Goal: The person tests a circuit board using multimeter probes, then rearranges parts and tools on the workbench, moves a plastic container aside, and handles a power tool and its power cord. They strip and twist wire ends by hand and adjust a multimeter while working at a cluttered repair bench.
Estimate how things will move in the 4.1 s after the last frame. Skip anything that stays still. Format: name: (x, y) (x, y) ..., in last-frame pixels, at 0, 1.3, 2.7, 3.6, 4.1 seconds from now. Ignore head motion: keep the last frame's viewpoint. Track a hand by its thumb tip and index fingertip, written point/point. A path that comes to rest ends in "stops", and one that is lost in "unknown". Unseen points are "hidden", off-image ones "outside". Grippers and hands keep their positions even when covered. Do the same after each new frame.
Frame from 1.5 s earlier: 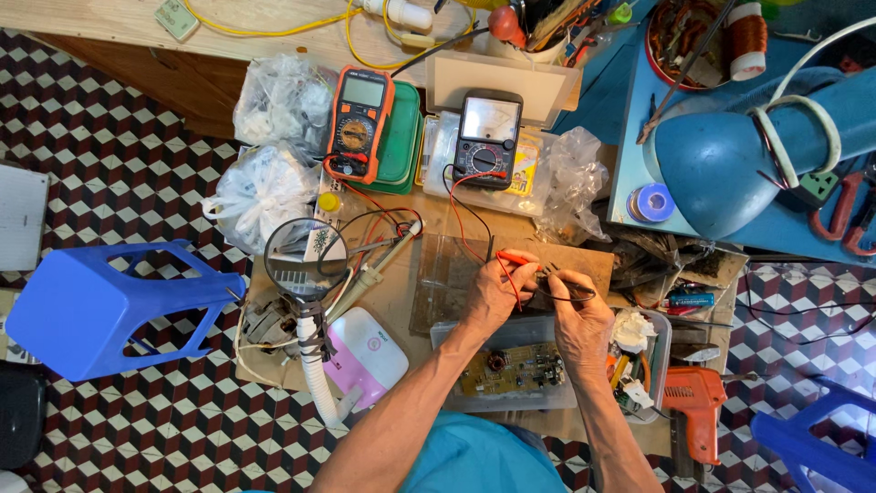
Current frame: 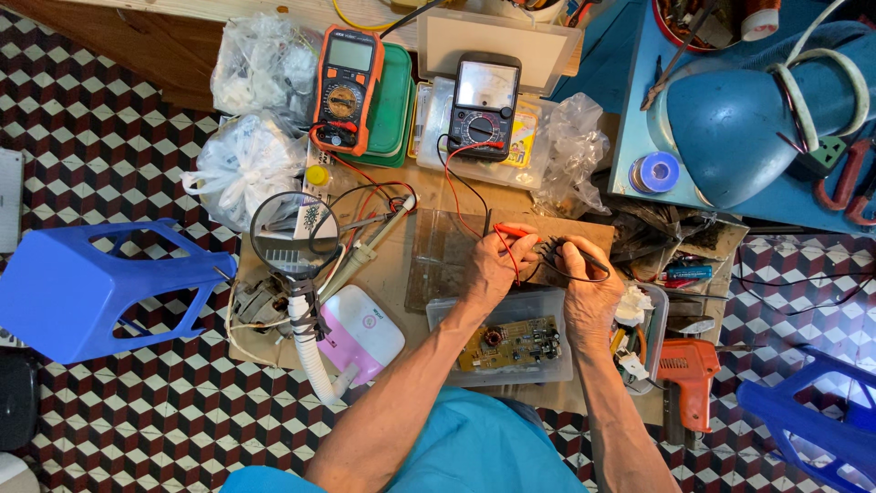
red multimeter probe: (512, 229) (512, 227) hidden hidden (412, 292)
black multimeter probe: (580, 255) (578, 255) (459, 321) (475, 317) (462, 347)
small black four-pin component: (550, 251) (554, 248) (461, 223) (466, 244) (521, 239)
left hand: (531, 238)/(534, 233) (530, 232)/(534, 229) (450, 220)/(455, 214) (456, 253)/(457, 233) (504, 233)/(526, 237)
right hand: (571, 248)/(568, 239) (577, 246)/(573, 237) (450, 330)/(461, 324) (475, 338)/(474, 306) (541, 380)/(552, 361)

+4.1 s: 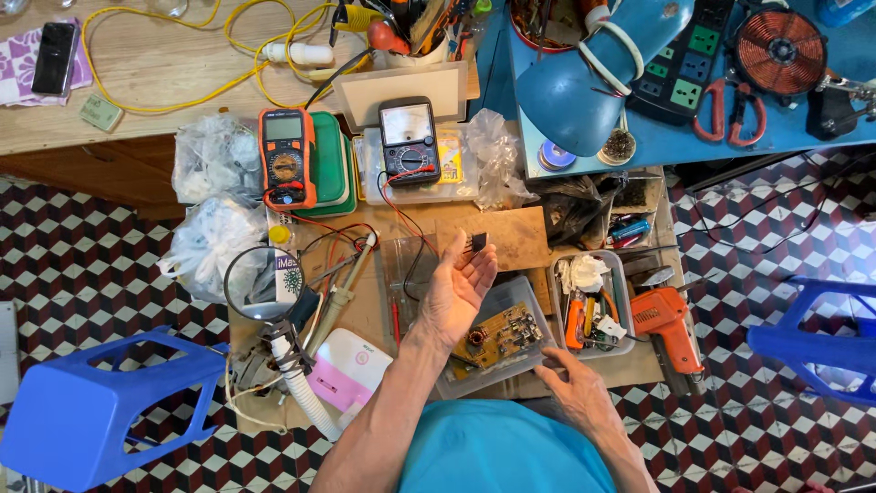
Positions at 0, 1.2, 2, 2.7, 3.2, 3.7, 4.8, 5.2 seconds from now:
small black four-pin component: (476, 241) hidden (489, 235) (483, 244) (518, 254) (538, 277) (498, 284) (502, 286)
clear plastic tub with circuit board: (495, 337) (486, 337) (481, 317) (476, 319) hidden hidden hidden hidden
left hand: (459, 240)/(481, 239) (452, 233)/(450, 211) (502, 246)/(478, 231) (431, 246)/(424, 237) (416, 55)/(366, 75) (423, 47)/(380, 27) (397, 49)/(387, 38) (402, 84)/(399, 34)
right hand: (540, 370)/(547, 351) (531, 339)/(533, 322) (498, 315)/(498, 304) (486, 252)/(482, 239) (512, 270)/(517, 252) (529, 268)/(525, 260) (498, 303)/(501, 289) (501, 302)/(504, 291)

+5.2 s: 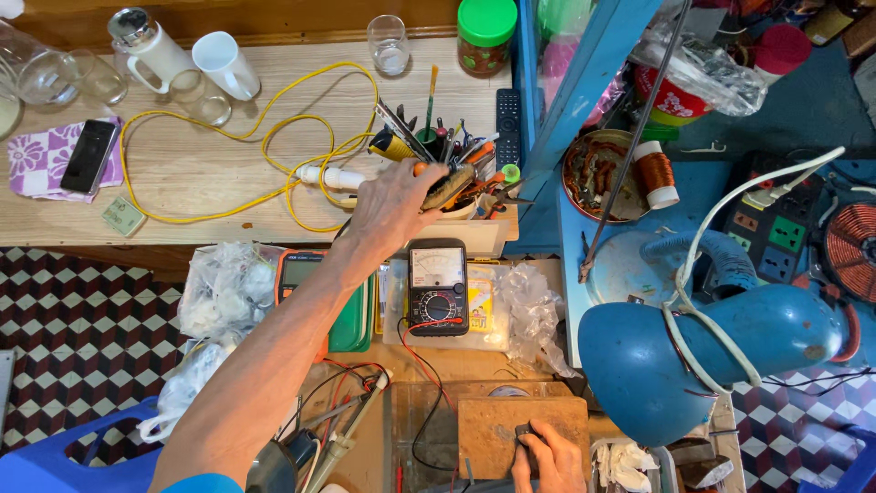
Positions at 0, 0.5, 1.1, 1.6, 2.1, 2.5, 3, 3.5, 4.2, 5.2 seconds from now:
small black four-pin component: (523, 431) (531, 431) (540, 428) (545, 425) (547, 426) (539, 430) (532, 433) (530, 430) (536, 428) (528, 432)
white cup full of tools: (445, 181) (447, 178) (455, 196) (455, 219) (459, 222) (449, 228) (420, 195) (445, 164) (449, 171) (450, 174)
blue-handled pliers: (373, 155) (373, 155) (360, 173) (362, 190) (362, 218) (361, 221) (360, 213) (369, 199) (385, 216) (385, 216)
left hand: (438, 217)/(440, 171) (455, 225)/(454, 197) (456, 250)/(457, 226) (447, 283)/(457, 257) (447, 288)/(459, 263) (439, 289)/(450, 265) (435, 244)/(435, 223) (475, 155)/(475, 155) (450, 226)/(432, 205) (451, 142)/(440, 128)
right hand: (520, 452)/(525, 439) (536, 446)/(543, 438) (548, 434)/(554, 425) (553, 419)/(557, 409) (555, 425)/(558, 408) (549, 444)/(553, 437) (539, 452)/(545, 442) (536, 448)/(542, 435) (546, 443)/(553, 433) (490, 452)/(494, 430)

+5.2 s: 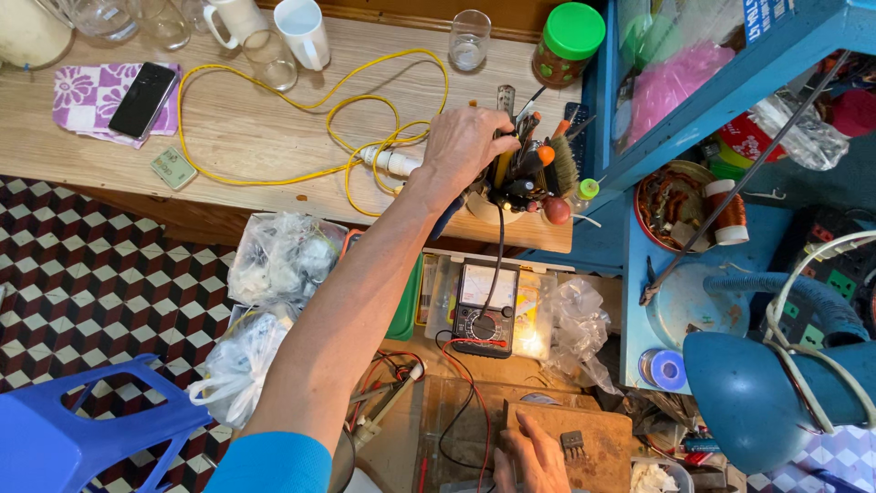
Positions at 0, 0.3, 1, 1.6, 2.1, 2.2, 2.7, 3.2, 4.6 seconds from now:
small black four-pin component: (572, 442) (572, 442) (572, 442) (572, 442) (572, 442) (572, 442) (542, 407) (541, 411) (550, 439)
black analog multimeter: (485, 308) (485, 308) (485, 308) (485, 308) (485, 308) (485, 308) (485, 308) (485, 308) (469, 372)
blue-handled pliers: (449, 214) (449, 214) (488, 208) (459, 191) (443, 216) stops
left hand: (517, 147)/(508, 131) (462, 130)/(461, 132) (491, 223)/(482, 209) (458, 199)/(447, 174) (518, 395)/(522, 379) (516, 415)/(519, 399) (538, 397)/(530, 374) (546, 393)/(541, 383) (439, 355)/(435, 357)
right hand: (501, 455)/(509, 434) (503, 455)/(513, 437) (514, 445)/(521, 433) outside/(521, 477) outside outside outside outside outside

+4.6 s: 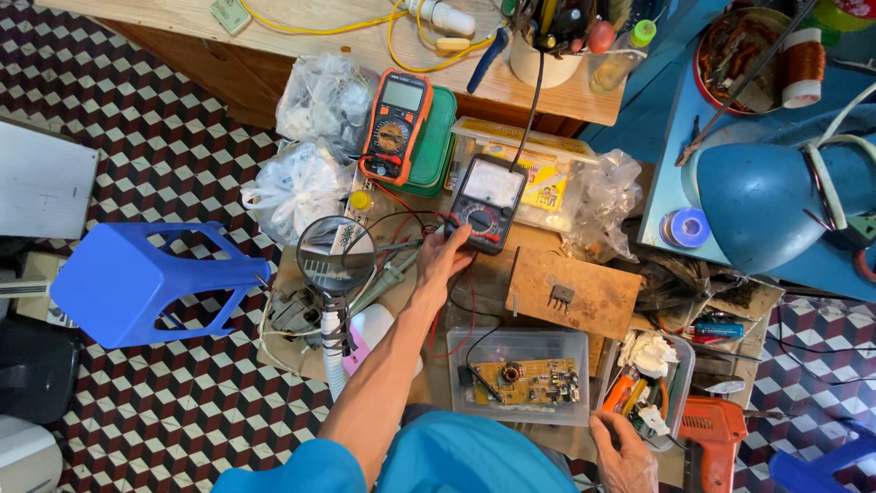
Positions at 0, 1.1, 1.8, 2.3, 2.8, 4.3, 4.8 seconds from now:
black analog multimeter: (486, 203) (473, 248) stops
left hand: (465, 229)/(463, 235) (499, 193)/(499, 210) (490, 193)/(484, 207) (463, 178)/(473, 192) (464, 178)/(472, 202) (465, 187)/(469, 212) (464, 184)/(470, 210)
right hand: (594, 421)/(598, 414) (605, 409)/(606, 403) (610, 403)/(610, 399) (611, 406)/(613, 401) (609, 404)/(609, 399) (560, 209)/(552, 232) (562, 208)/(561, 228)

